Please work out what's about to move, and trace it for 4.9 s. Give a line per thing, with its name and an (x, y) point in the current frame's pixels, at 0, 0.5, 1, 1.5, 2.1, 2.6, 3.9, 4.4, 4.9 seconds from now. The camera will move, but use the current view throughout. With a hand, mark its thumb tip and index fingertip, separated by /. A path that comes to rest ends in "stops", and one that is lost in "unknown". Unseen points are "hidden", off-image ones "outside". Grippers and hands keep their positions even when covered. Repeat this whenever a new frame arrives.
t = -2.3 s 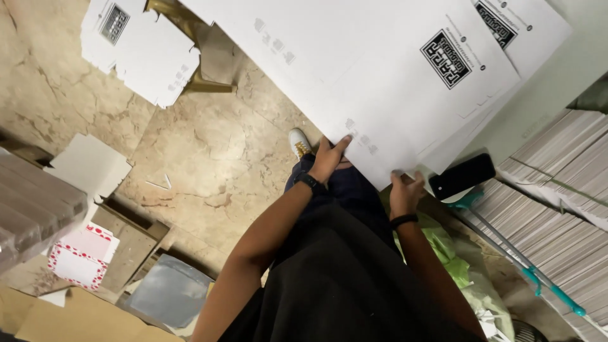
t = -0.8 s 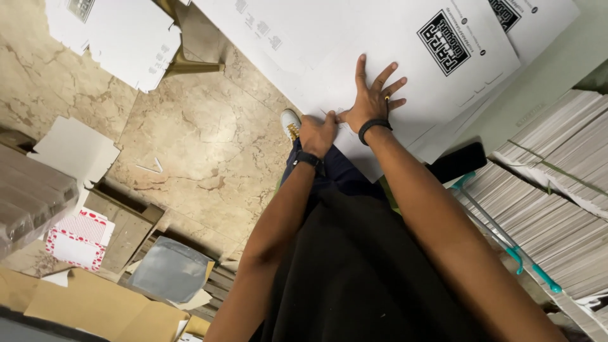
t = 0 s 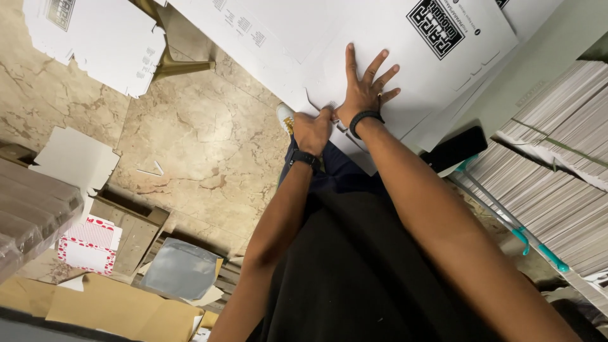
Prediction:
stack of white printed die-cut cardboard sheets: (334, 33) (336, 30) (336, 36) (335, 29) (335, 20) (337, 17) (327, 25) (335, 20) (336, 20)
left hand: (331, 107)/(322, 123) (329, 106)/(319, 104) (326, 101)/(300, 100) (329, 104)/(316, 111) (321, 97)/(294, 93) (319, 98)/(319, 87) (289, 71)/(287, 77) (330, 132)/(316, 149) (366, 151)/(421, 123)
right hand: (345, 112)/(355, 46) (345, 123)/(351, 57) (330, 112)/(352, 56) (335, 110)/(352, 48) (317, 94)/(351, 48) (312, 91)/(357, 43) (324, 98)/(355, 51) (393, 160)/(385, 163) (379, 165)/(366, 153)

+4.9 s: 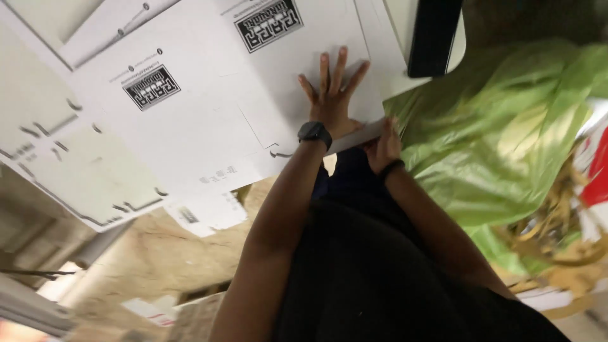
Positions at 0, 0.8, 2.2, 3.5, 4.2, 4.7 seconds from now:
stack of white printed die-cut cardboard sheets: (233, 105) (240, 109) (232, 98) (227, 97) stops
left hand: (362, 128)/(366, 63) (335, 112)/(356, 61) outside outside outside (340, 36)/(275, 9)
right hand: (393, 117)/(375, 118) (362, 114)/(364, 129) outside outside outside (345, 54)/(361, 38)

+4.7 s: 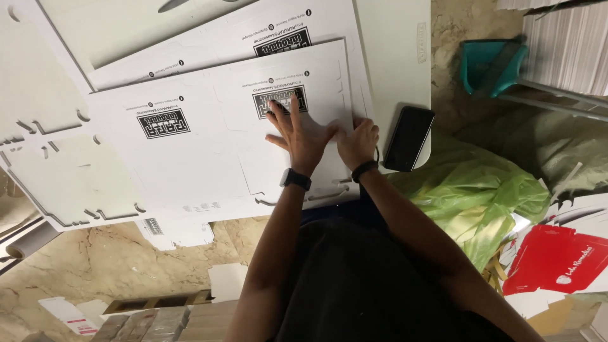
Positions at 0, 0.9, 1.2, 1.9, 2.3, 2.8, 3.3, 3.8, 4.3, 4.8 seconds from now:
left hand: (337, 125)/(291, 93) (337, 101)/(274, 75) (333, 95)/(271, 75) (331, 76)/(253, 55) (334, 77)/(255, 61) (338, 130)/(307, 75) (341, 130)/(307, 75) (338, 129)/(307, 77) (340, 130)/(308, 72) (338, 128)/(303, 70)
right hand: (338, 135)/(354, 125) (338, 106)/(349, 100) (336, 73)/(348, 74) (319, 55)/(348, 65) (311, 94)/(327, 91) (331, 106)/(325, 111) (343, 82)/(338, 109) (344, 83)/(335, 108) (347, 92)/(341, 118) (345, 133)/(359, 133)

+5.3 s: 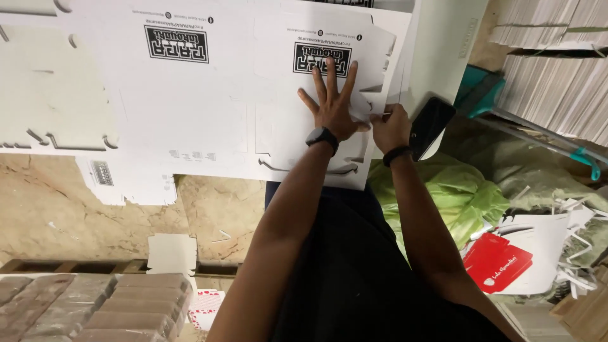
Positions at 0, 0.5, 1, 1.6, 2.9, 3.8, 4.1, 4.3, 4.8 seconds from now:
left hand: (367, 130)/(351, 64) (367, 121)/(352, 62) (368, 124)/(352, 63) (365, 128)/(355, 62) (368, 129)/(350, 63) (360, 125)/(352, 62) (362, 105)/(329, 57) (356, 108)/(323, 55) (357, 105)/(321, 53)
right hand: (372, 115)/(381, 111) (371, 115)/(379, 111) (374, 107)/(376, 116) (385, 97)/(379, 111) (378, 100)/(372, 114) (376, 103)/(371, 99) (376, 102)/(370, 96) (370, 108)/(365, 101) (371, 104)/(367, 110)

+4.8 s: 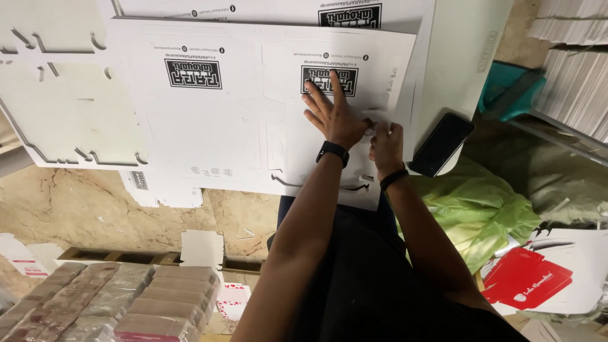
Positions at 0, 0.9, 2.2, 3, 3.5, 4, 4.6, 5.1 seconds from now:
stack of white printed die-cut cardboard sheets: (262, 114) (261, 116) (250, 116) (247, 114) (245, 119) (245, 113) (247, 122) (245, 124)
left hand: (370, 121)/(332, 72) (374, 112)/(326, 66) (300, 49)/(294, 26) (283, 52)/(277, 27) (270, 65)/(265, 66) (278, 53)/(264, 40) (265, 88)/(253, 87) (259, 71)/(253, 69)
right hand: (384, 120)/(381, 124) (377, 139)/(379, 141) (358, 160)/(373, 149) (264, 64)/(272, 96) (277, 66)/(276, 83) (270, 60)/(274, 84) (271, 57)/(275, 85) (269, 108)/(284, 123)

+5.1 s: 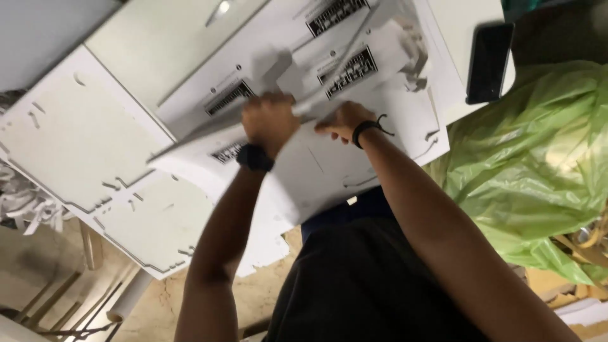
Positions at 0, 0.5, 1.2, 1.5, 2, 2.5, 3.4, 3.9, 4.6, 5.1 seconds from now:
stack of white printed die-cut cardboard sheets: (302, 152) (298, 148) (306, 151) (301, 140) (304, 149) (304, 144) (316, 159) (305, 150) (311, 146) (313, 144)
left hand: (291, 101)/(286, 102) (288, 130)/(287, 137) (288, 126)/(280, 133) (289, 94)/(279, 95) (302, 153)/(299, 163) (303, 146)/(302, 152) (334, 153)/(332, 162) (302, 152)/(301, 161) (293, 153)/(285, 154) (311, 154)/(306, 161)
right hand: (314, 127)/(332, 132) (326, 121)/(330, 124) (321, 124)/(334, 131) (326, 142)/(339, 144) (322, 143)/(336, 148) (320, 125)/(337, 139) (314, 123)/(335, 136) (327, 140)/(342, 145) (325, 136)/(338, 139) (330, 135)/(341, 144)

